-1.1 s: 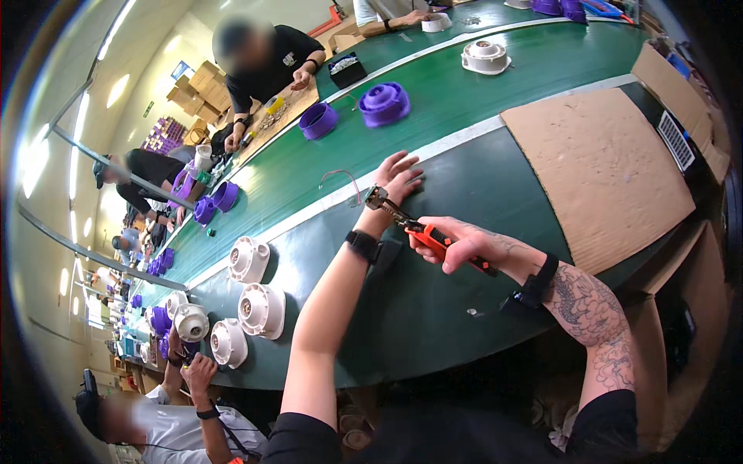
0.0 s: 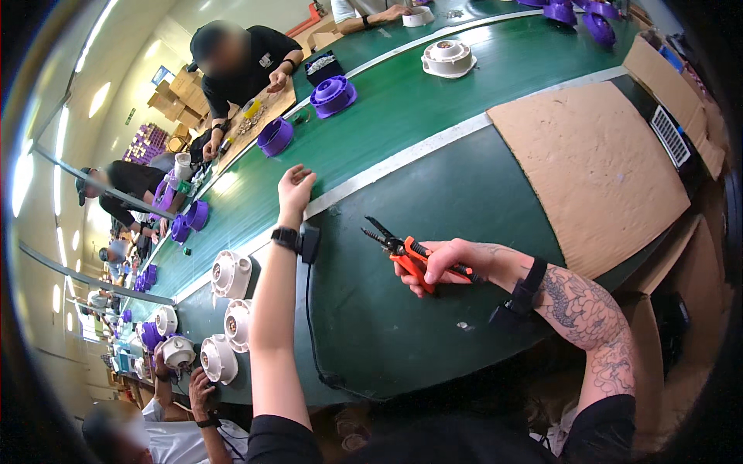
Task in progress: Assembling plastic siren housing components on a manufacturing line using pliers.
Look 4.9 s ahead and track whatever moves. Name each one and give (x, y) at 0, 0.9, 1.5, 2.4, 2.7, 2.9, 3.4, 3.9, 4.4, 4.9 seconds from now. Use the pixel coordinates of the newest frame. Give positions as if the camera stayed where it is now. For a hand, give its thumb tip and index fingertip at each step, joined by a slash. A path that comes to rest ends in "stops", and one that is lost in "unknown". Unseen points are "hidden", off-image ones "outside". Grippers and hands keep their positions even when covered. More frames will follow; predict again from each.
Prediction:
orange-handled pliers: (409, 254) (412, 247) (413, 246) (435, 192) (437, 190) (428, 192) (439, 198) (423, 208) (421, 217) (417, 224)
white plastic siren housing: (447, 58) (447, 58) (447, 58) (447, 58) (429, 67) (407, 78) (345, 199) (332, 199) (356, 202) (337, 213)
left hand: (314, 174)/(302, 163) (336, 216)/(333, 205) (336, 218)/(335, 204) (397, 116)/(384, 93) (395, 107)/(381, 91) (369, 113)/(356, 108) (323, 181)/(321, 171) (338, 187)/(312, 170) (361, 201)/(333, 180) (365, 204)/(343, 178)
right hand: (425, 277)/(402, 275) (442, 274)/(404, 267) (443, 273)/(405, 268) (428, 216)/(421, 197) (431, 218)/(421, 199) (423, 215)/(413, 201) (436, 225)/(428, 203) (443, 234)/(438, 192) (446, 242)/(441, 204) (440, 255)/(438, 214)

